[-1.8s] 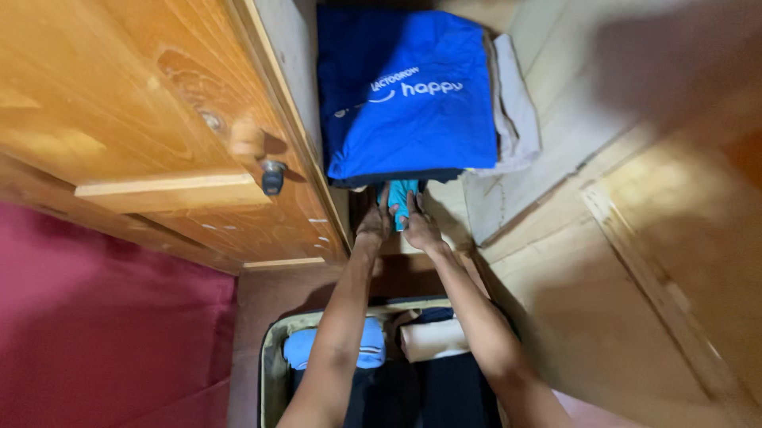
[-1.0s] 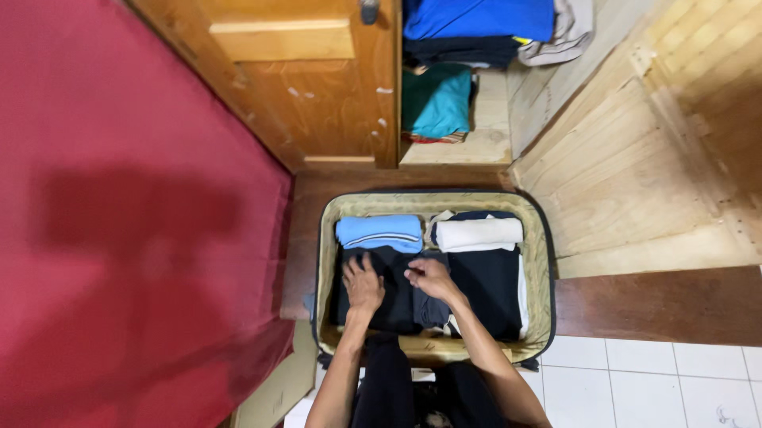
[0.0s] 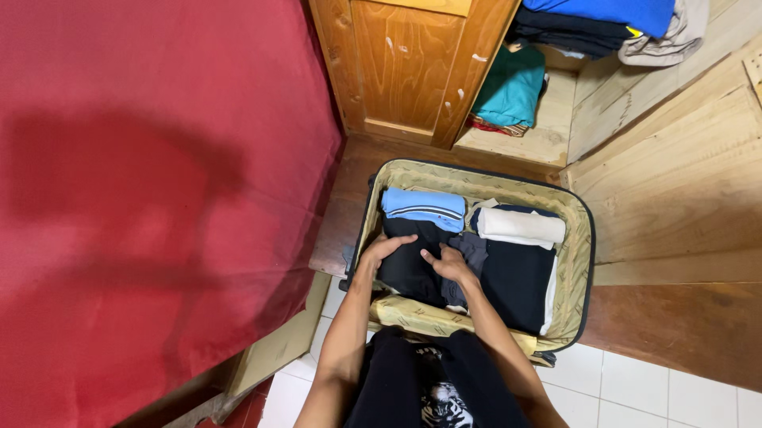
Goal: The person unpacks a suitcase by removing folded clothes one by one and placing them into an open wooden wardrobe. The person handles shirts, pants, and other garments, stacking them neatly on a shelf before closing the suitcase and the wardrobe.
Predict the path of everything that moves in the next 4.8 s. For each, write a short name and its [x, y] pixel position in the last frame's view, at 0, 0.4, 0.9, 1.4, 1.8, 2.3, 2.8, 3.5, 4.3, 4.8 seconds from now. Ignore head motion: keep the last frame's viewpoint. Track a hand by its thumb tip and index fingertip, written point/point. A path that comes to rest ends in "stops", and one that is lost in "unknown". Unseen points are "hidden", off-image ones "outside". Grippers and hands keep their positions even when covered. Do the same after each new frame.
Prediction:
folded black garment: [411, 259] [412, 257] [413, 255] [450, 231] [511, 197] [533, 103] [521, 109] [518, 103] stops
folded dark gray garment: [467, 262] [467, 262] [467, 262] [467, 262] [467, 262] [467, 262] [467, 262] [467, 262] [467, 262] [460, 278]
left hand: [414, 237]/[406, 238] [422, 245]/[383, 232] [415, 244]/[411, 239] [434, 226]/[431, 210] [493, 186]/[485, 169] [522, 87]/[505, 72] [510, 102]/[500, 81] [503, 143]/[492, 100] [465, 239]/[464, 216] [463, 268]/[457, 264]
right hand: [422, 251]/[443, 243] [427, 254]/[438, 243] [444, 245]/[442, 244] [482, 243]/[465, 239] [540, 216]/[544, 198] [558, 102]/[564, 93] [514, 93]/[518, 87] [507, 146]/[522, 125] [485, 248]/[501, 220] [463, 279]/[478, 268]

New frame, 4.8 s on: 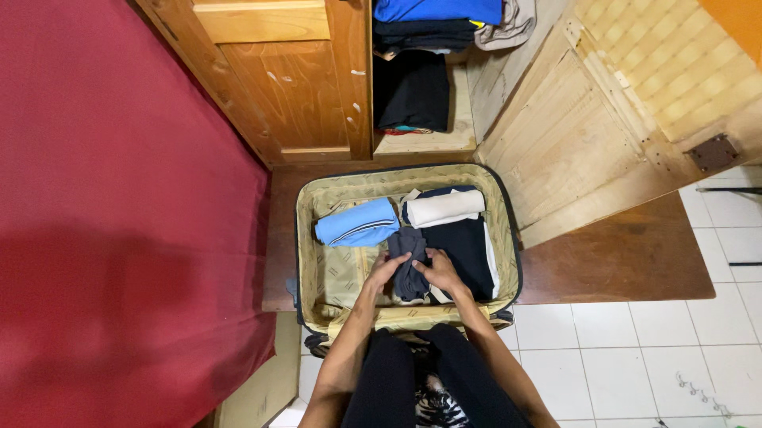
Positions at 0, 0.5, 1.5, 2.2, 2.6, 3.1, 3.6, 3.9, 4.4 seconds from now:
folded dark gray garment: [408, 263] [409, 242] [419, 227] [437, 210] [445, 203] [433, 227] [442, 185] [461, 51] outside
left hand: [409, 253]/[406, 251] [398, 224]/[411, 228] [398, 206]/[406, 201] [373, 203]/[404, 193] [417, 204]/[419, 189] [425, 209]/[433, 200] [426, 187]/[427, 177] [440, 59]/[428, 21] outside
right hand: [414, 263]/[426, 249] [440, 235]/[431, 229] [456, 220]/[442, 212] [465, 215]/[460, 202] [478, 222]/[475, 202] [507, 218]/[466, 206] [469, 181]/[467, 166] [493, 57]/[500, 31] outside

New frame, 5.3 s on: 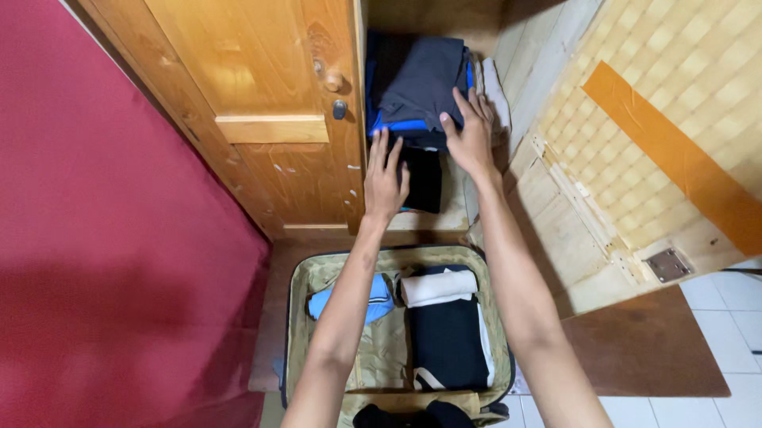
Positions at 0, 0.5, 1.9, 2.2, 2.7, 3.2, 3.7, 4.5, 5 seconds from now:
folded dark gray garment: [421, 82] [425, 98] stops
folded navy-black shirt: [448, 344] [448, 344] [437, 322] [419, 307] [418, 310] [401, 312] [412, 316] [409, 310] [407, 339]
white Lombok print shirt: hidden hidden hidden hidden [467, 329] [442, 337] [459, 325] [461, 322] [445, 336]
left hand: [402, 165]/[399, 137] [425, 325]/[415, 309] [420, 330]/[423, 303] [396, 318]/[403, 297] [396, 322]/[402, 303] [389, 319]/[405, 317] [402, 320]/[403, 309] [386, 315]/[400, 311] [397, 342]/[388, 317]
right hand: [444, 116]/[455, 87] [453, 317]/[465, 302] [482, 311]/[458, 314] [482, 300]/[441, 306] [478, 306]/[452, 303] [466, 330]/[443, 309] [432, 339]/[429, 317] [441, 321]/[439, 306] [420, 345]/[429, 329]

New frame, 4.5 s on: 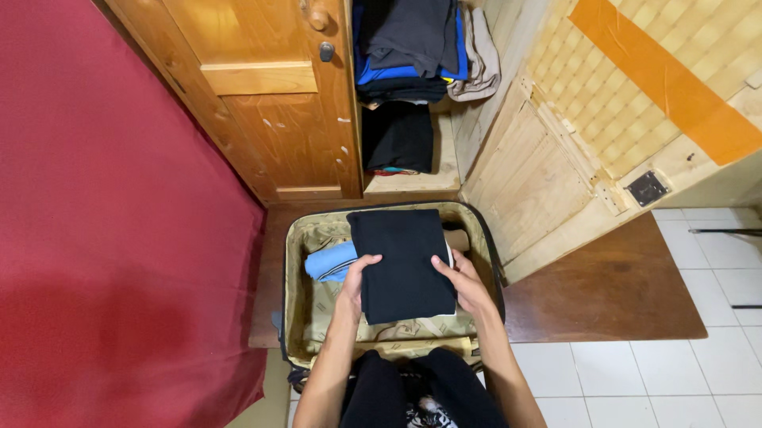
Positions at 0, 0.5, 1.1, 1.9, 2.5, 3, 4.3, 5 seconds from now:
folded navy-black shirt: [402, 265] [400, 295] [401, 299] [408, 301] [405, 295] [421, 226] outside outside
white Lombok print shirt: [450, 258] [436, 283] [438, 291] hidden hidden [407, 308] stops
left hand: [379, 259]/[393, 256] [390, 292]/[381, 270] [388, 295]/[372, 286] [395, 299]/[384, 289] [393, 301]/[388, 276] [405, 237]/[388, 194] outside outside
right hand: [431, 260]/[430, 249] [412, 293]/[421, 280] [413, 299]/[419, 288] [423, 299]/[427, 296] [419, 295]/[420, 285] [440, 236]/[446, 205] outside outside

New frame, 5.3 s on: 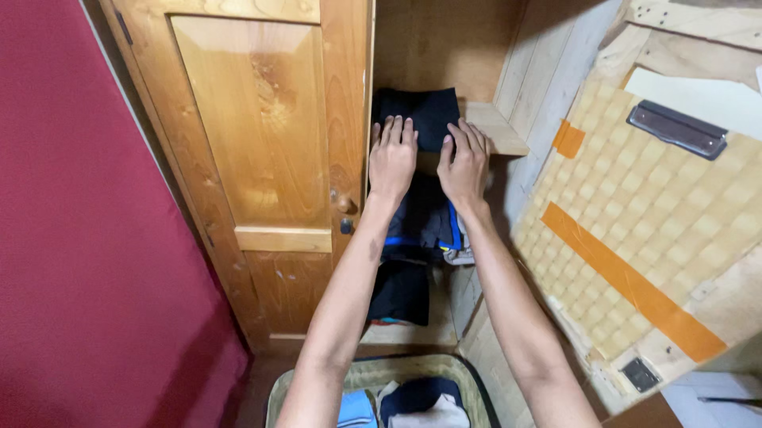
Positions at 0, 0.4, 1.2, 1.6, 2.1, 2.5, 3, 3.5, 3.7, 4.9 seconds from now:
white Lombok print shirt: outside outside outside outside outside outside [429, 361] [457, 235] [457, 170] [418, 99]
left hand: [415, 132]/[407, 119] [388, 300]/[379, 307] outside outside outside outside/[398, 427] [407, 354]/[401, 318] [432, 228]/[420, 183] [430, 162]/[417, 122] [413, 96]/[411, 103]
right hand: [448, 134]/[450, 120] [404, 314]/[404, 309] outside outside outside outside/[425, 419] [456, 344]/[461, 310] [484, 225]/[494, 190] [488, 159]/[494, 129] [428, 98]/[430, 100]

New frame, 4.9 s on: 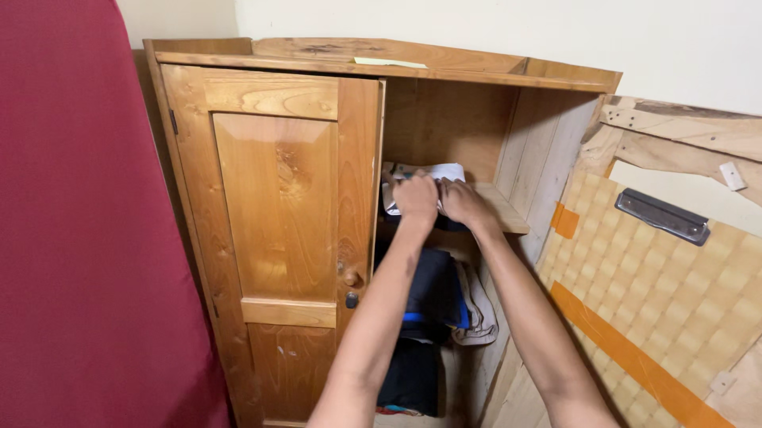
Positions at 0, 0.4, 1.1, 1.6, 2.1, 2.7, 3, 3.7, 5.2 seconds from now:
left hand: [424, 183]/[422, 189] [436, 193]/[423, 189] [408, 335]/[419, 301] outside outside outside outside outside outside
right hand: [437, 186]/[439, 187] [445, 194]/[447, 186] [422, 307]/[454, 272] outside outside outside outside outside outside

